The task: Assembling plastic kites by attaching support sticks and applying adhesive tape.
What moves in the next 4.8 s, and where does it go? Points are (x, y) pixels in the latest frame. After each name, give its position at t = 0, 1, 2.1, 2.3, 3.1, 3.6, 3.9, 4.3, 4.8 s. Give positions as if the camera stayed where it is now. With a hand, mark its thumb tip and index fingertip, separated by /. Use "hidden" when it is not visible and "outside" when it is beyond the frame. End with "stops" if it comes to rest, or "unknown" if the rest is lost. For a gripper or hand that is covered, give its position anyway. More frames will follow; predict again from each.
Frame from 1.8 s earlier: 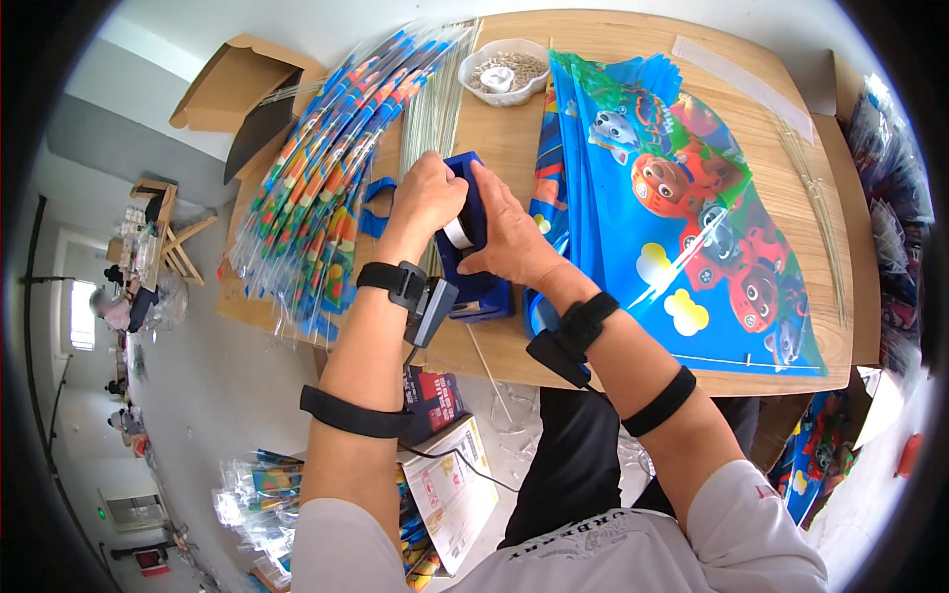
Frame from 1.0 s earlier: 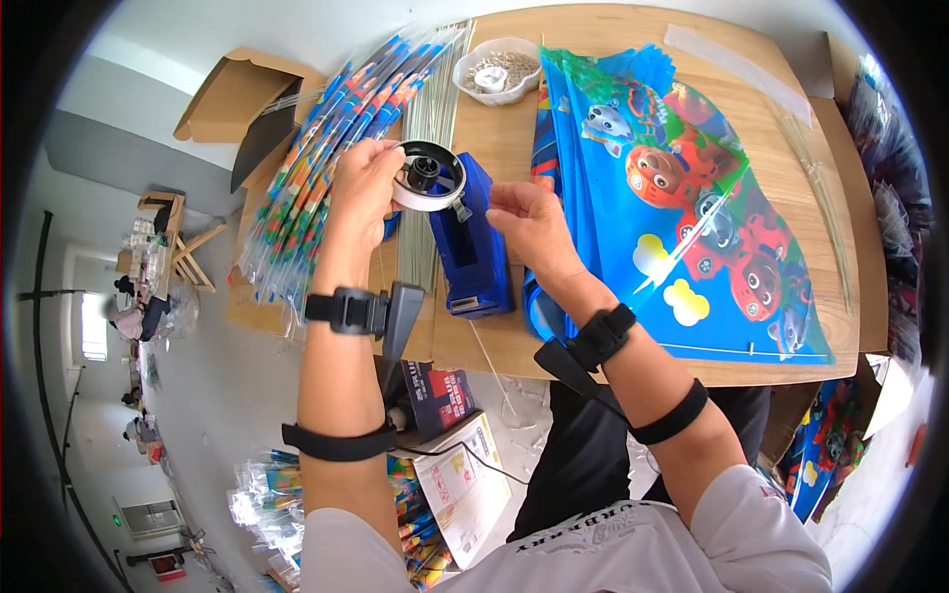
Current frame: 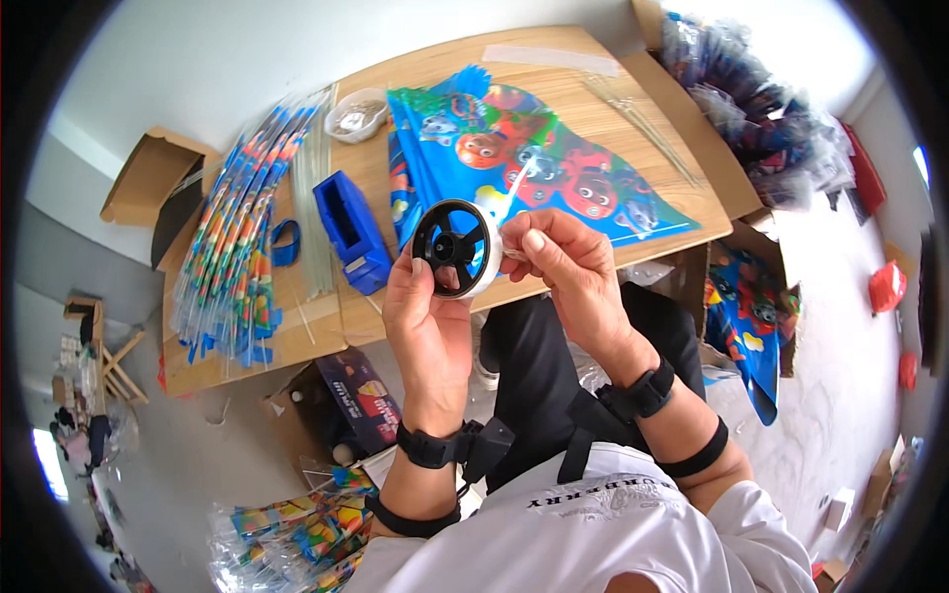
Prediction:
tape roll on black spoked hub: (455, 248) (661, 381) (689, 425) (685, 429) (671, 364) (670, 373) (673, 382) (658, 399) (636, 439)
left hand: (417, 254)/(427, 228) (631, 355)/(636, 331) (667, 410)/(672, 385) (667, 409)/(670, 387) (631, 357)/(639, 354) (641, 371)/(645, 350) (646, 383)/(645, 355) (631, 404)/(649, 380) (607, 447)/(625, 426)
right hand: (515, 241)/(510, 231) (707, 385)/(695, 369) (724, 421)/(715, 403) (721, 418)/(708, 406) (693, 393)/(685, 379) (686, 397)/(682, 375) (688, 405)/(685, 386) (675, 423)/(672, 406) (657, 459)/(653, 443)

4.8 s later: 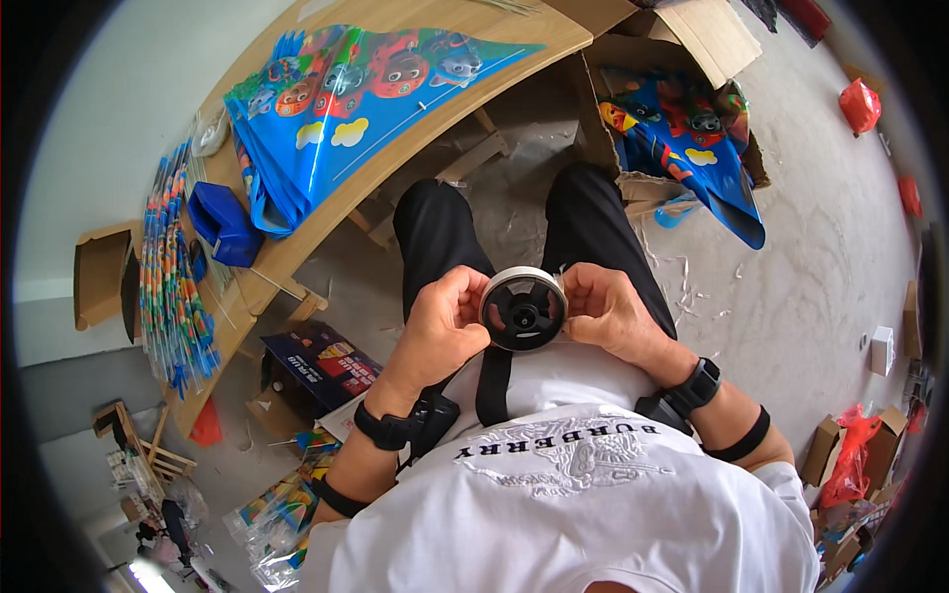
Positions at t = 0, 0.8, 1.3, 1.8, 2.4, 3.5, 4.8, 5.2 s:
tape roll on black spoked hub: (523, 308) (527, 303) (541, 273) (545, 269) (542, 265) (529, 277) (530, 280) (533, 249)
left hand: (484, 328)/(498, 295) (489, 327)/(507, 288) (529, 270)/(523, 250) (525, 251)/(519, 259) (508, 246)/(511, 220) (483, 291)/(503, 258) (495, 293)/(514, 254) (478, 248)/(468, 183)
right hand: (569, 328)/(555, 307) (564, 323)/(556, 290) (564, 302)/(558, 269) (560, 293)/(554, 264) (572, 274)/(559, 242) (572, 282)/(554, 260) (564, 285)/(544, 265) (568, 272)/(547, 241)

